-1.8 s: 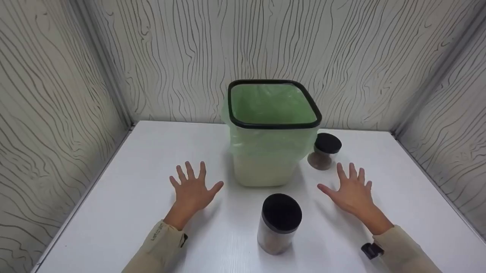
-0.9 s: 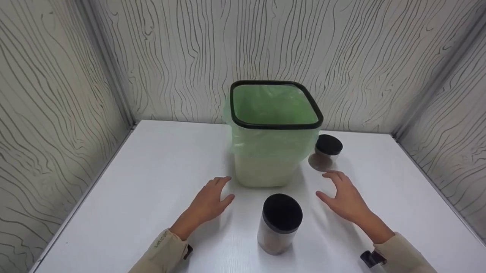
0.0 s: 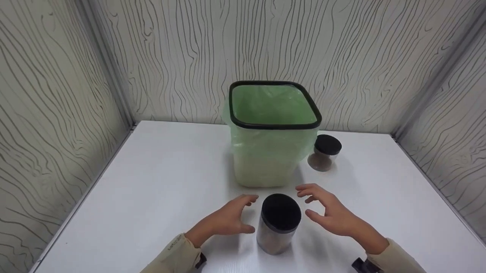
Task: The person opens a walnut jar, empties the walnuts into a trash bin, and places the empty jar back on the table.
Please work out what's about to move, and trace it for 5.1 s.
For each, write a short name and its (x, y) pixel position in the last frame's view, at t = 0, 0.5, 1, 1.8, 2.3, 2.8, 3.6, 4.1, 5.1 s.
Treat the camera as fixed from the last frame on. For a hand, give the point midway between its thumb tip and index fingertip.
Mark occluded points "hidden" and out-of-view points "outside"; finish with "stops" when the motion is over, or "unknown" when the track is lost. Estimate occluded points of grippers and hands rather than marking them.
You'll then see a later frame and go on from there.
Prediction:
clear plastic jar: (276, 230) (276, 230) (277, 229) (275, 225) (273, 219) (275, 216) (276, 215) (276, 216) (274, 212)
black jar lid: (281, 212) (281, 212) (281, 211) (286, 208) (287, 203) (290, 200) stops
bunch of walnuts: hidden hidden hidden (268, 229) (265, 222) (268, 221) (268, 220) (268, 221) (264, 215)
left hand: (262, 218) (274, 227) (282, 232) (280, 233) (278, 226) (280, 224) (281, 227) (283, 227) (278, 227)
right hand: (307, 210) (300, 220) (297, 226) (296, 220) (294, 212) (292, 205) (290, 203) (291, 206) (292, 202)

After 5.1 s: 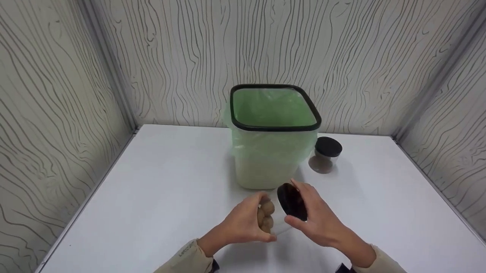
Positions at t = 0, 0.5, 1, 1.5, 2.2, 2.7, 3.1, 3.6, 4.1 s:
black jar lid: (292, 202) (293, 204) (293, 209) (292, 211) (292, 203) (294, 205) (295, 209) (293, 211) (293, 206)
bunch of walnuts: (265, 216) (264, 217) (263, 221) (262, 223) (265, 217) (267, 223) (267, 227) (266, 228) (268, 225)
right hand: (293, 203) (291, 206) (292, 213) (293, 216) (292, 203) (291, 207) (292, 212) (291, 215) (290, 207)

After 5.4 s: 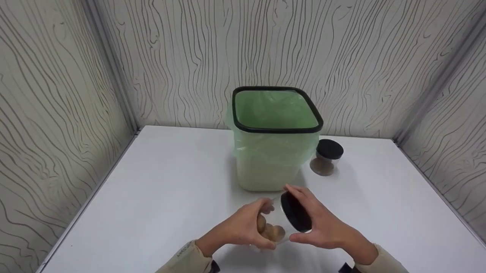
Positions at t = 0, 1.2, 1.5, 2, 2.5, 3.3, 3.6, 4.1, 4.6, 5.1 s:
clear plastic jar: (277, 221) (276, 215) (272, 211) (265, 207) (260, 204) (256, 203) (256, 203) (256, 203) (256, 203) (253, 197)
black jar lid: (296, 212) (298, 205) (301, 200) (309, 193) (315, 191) (318, 197) (317, 201) (318, 203) stops
bunch of walnuts: (270, 230) (267, 225) (263, 222) (255, 218) (250, 216) (247, 214) (246, 214) (247, 214) (247, 214) (243, 210)
left hand: (282, 229) (279, 227) (274, 225) (266, 219) (261, 215) (258, 215) (258, 216) (257, 216) (257, 215) (255, 210)
right hand: (293, 216) (295, 207) (299, 203) (309, 196) (315, 193) (319, 202) (318, 207) (318, 209) (318, 210) (318, 191)

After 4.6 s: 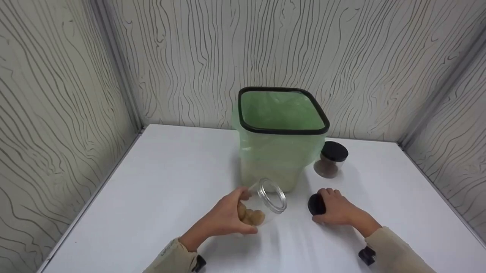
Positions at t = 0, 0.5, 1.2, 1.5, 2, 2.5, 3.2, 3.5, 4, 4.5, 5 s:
clear plastic jar: (260, 204) (257, 198) (246, 183) (241, 173) (230, 150) (227, 131) (225, 115) (225, 110) (223, 106) (225, 103) (230, 100)
bunch of walnuts: (251, 215) (247, 210) (237, 194) (232, 184) (223, 162) (219, 143) (217, 128) (217, 121) (217, 115) (231, 112) (239, 112)
left hand: (261, 216) (259, 210) (250, 192) (245, 184) (233, 160) (229, 142) (225, 128) (225, 122) (224, 115) (227, 109) (231, 101)
right hand: (321, 212) (322, 193) (335, 159) (335, 146) (329, 132) (325, 128) stops

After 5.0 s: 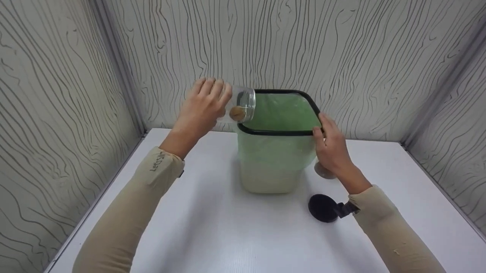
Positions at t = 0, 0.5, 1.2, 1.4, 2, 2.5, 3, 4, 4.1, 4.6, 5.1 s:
clear plastic jar: (228, 102) (234, 98) (234, 97) (238, 97) (232, 99) (231, 99) (227, 107) (220, 122) (218, 126) (210, 142) (204, 154)
left hand: (228, 103) (240, 100) (242, 100) (242, 99) (234, 100) (233, 100) (230, 113) (225, 132) (223, 135) (216, 150) (212, 163)

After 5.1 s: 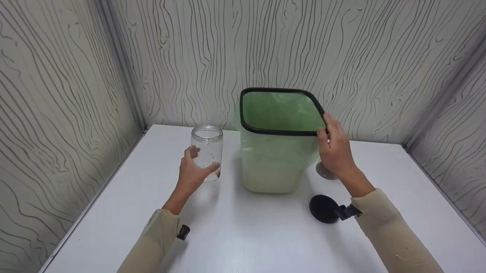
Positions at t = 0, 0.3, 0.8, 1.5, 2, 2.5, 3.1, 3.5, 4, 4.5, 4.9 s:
clear plastic jar: (206, 152) (202, 158) (199, 163) (199, 168) (200, 169) (197, 168) stops
left hand: (213, 161) (209, 165) (206, 171) (204, 176) (204, 177) (203, 178) (200, 178) (200, 176) (196, 171) (198, 159) (219, 164)
right hand: (326, 128) (327, 128) (327, 128) (327, 128) (326, 128) (326, 128) (326, 128) (326, 128) (327, 128) (339, 135) (348, 146)

